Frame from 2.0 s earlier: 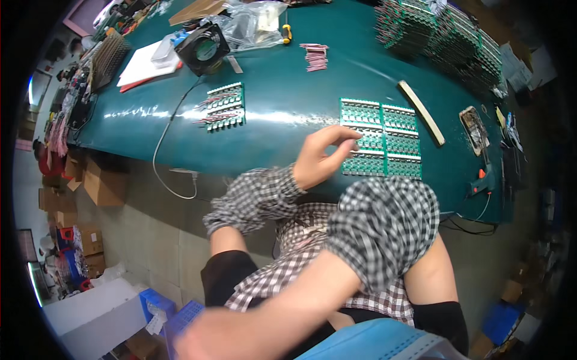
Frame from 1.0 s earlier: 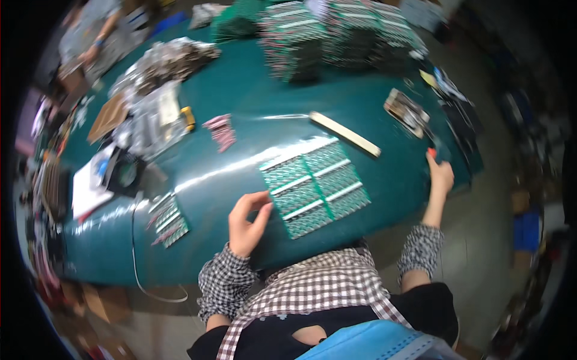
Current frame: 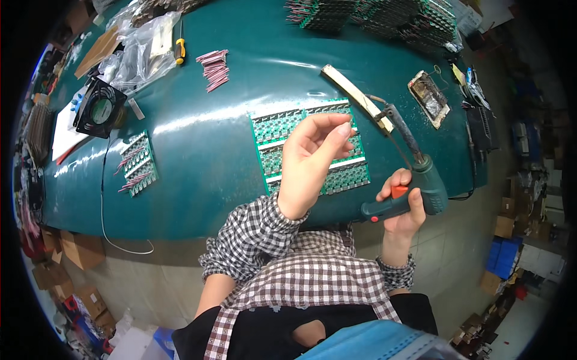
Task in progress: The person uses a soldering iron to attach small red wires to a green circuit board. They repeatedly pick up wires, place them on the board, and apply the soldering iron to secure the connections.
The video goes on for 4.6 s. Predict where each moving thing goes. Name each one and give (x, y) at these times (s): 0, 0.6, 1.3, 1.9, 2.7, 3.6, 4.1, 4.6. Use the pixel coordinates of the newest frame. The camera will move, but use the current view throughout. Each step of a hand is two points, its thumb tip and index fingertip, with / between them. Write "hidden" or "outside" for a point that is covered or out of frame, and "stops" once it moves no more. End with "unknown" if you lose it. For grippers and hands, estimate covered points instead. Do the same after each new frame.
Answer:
green soldering gun: (424, 180) (405, 176) (450, 157) (462, 158) (465, 146) (470, 150) (480, 167) (467, 169)
left hand: (345, 127)/(346, 118) (337, 120)/(342, 120) (308, 125)/(311, 118) (313, 129)/(314, 126) (316, 133)/(317, 129) (321, 136)/(321, 133) (326, 140)/(326, 136) (333, 146)/(334, 140)
right hand: (418, 190)/(401, 178) (400, 193)/(383, 185) (447, 166)/(455, 154) (449, 164)/(454, 156) (454, 148)/(455, 147) (459, 148)/(458, 150) (469, 165)/(467, 167) (460, 170)/(452, 165)

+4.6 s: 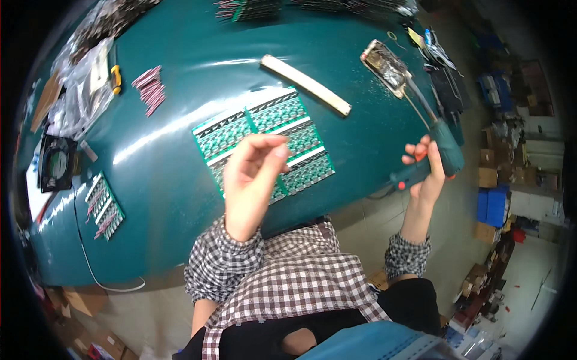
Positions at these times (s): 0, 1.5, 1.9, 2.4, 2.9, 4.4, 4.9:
green soldering gun: (442, 141) (406, 126) (416, 130) (389, 136) (349, 142) (326, 150) (318, 153)
short red and white wire: hidden (167, 124) (159, 129) (179, 144) (201, 160) stops
short red and white wire: hidden (177, 115) (171, 120) (162, 122) stops
left hand: (282, 149)/(283, 141) (170, 120)/(167, 121) (165, 122)/(164, 118) (182, 144)/(181, 141) (204, 156)/(201, 154) stops
right hand: (434, 143)/(424, 138) (412, 130)/(397, 128) (419, 134)/(402, 129) (392, 155)/(365, 138) (344, 161)/(332, 149) (316, 171)/(313, 157) (305, 178)/(306, 161)

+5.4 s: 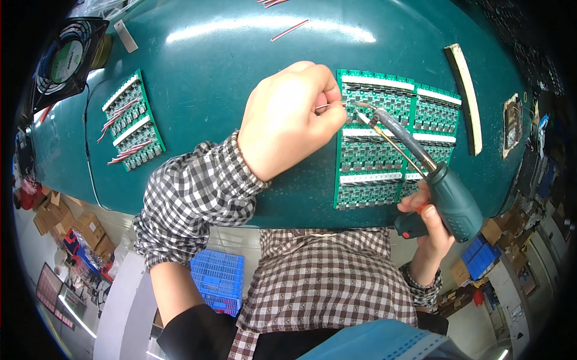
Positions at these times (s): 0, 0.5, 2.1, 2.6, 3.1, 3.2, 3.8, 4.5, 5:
right hand: (423, 206)/(423, 177) (415, 207)/(421, 177) (414, 207)/(421, 179) (409, 210)/(420, 179) (407, 209)/(419, 179) (408, 210)/(420, 180) (416, 211)/(423, 182) (412, 212)/(419, 181) (410, 212)/(419, 182)

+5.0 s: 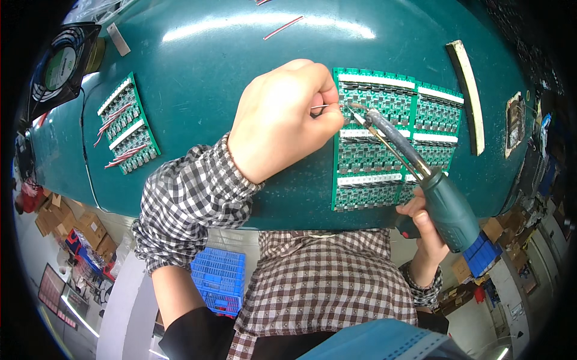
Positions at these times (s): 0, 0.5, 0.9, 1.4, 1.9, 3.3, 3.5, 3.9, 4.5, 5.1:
right hand: (410, 214)/(420, 182) (413, 213)/(421, 181) (411, 211)/(420, 181) (412, 212)/(420, 181) (411, 214)/(420, 181) (394, 218)/(420, 184) (393, 217)/(420, 183) (398, 218)/(421, 185) (410, 215)/(421, 184) (411, 217)/(420, 187)

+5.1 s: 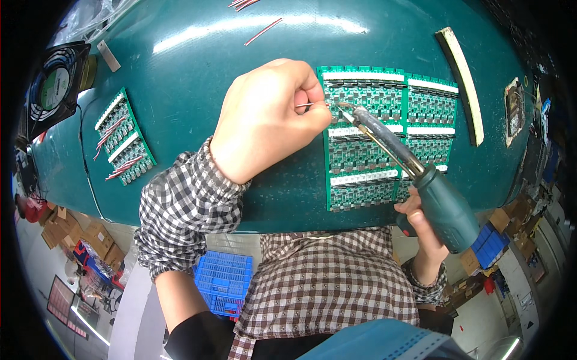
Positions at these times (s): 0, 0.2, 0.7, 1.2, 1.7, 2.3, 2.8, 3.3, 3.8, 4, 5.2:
green soldering gun: (435, 189) (437, 190) (436, 190) (432, 190) (431, 191) (429, 191) (432, 191) (429, 191) (448, 190) (460, 186) (513, 201)
short red and white wire: (307, 105) (306, 105) (305, 106) (307, 105) (308, 106) (308, 107) (307, 106) (306, 106) (308, 107) (307, 107) (315, 122)
large green circuit board panel: (393, 138) (393, 138) (393, 138) (393, 138) (393, 138) (393, 138) (393, 138) (393, 138) (393, 138) (393, 138) (381, 122)
right hand: (408, 213)/(417, 181) (409, 213)/(414, 184) (406, 213)/(416, 183) (394, 217)/(419, 181) (393, 218)/(419, 181) (390, 216)/(412, 187) (393, 218)/(417, 184) (391, 217)/(414, 186) (421, 217)/(427, 182) (442, 210)/(435, 179) (509, 193)/(510, 187)

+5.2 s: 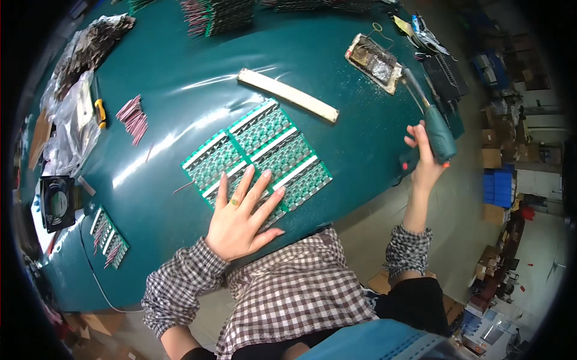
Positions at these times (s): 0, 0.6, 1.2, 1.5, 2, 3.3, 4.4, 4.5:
green soldering gun: (435, 128) (360, 183) (345, 187) (348, 185) (359, 178) (440, 110) (437, 112) (439, 115)
left hand: (278, 229)/(279, 190) (238, 173)/(247, 161) (229, 170)/(241, 170) (241, 167)/(251, 166) (251, 160)/(265, 158) (212, 189)/(219, 183) stops
right hand: (421, 126)/(423, 122) (363, 201)/(341, 193) (344, 206)/(326, 196) (348, 202)/(329, 194) (363, 188)/(344, 182) (438, 106)/(429, 107) (426, 113)/(425, 111) (430, 116)/(428, 115)

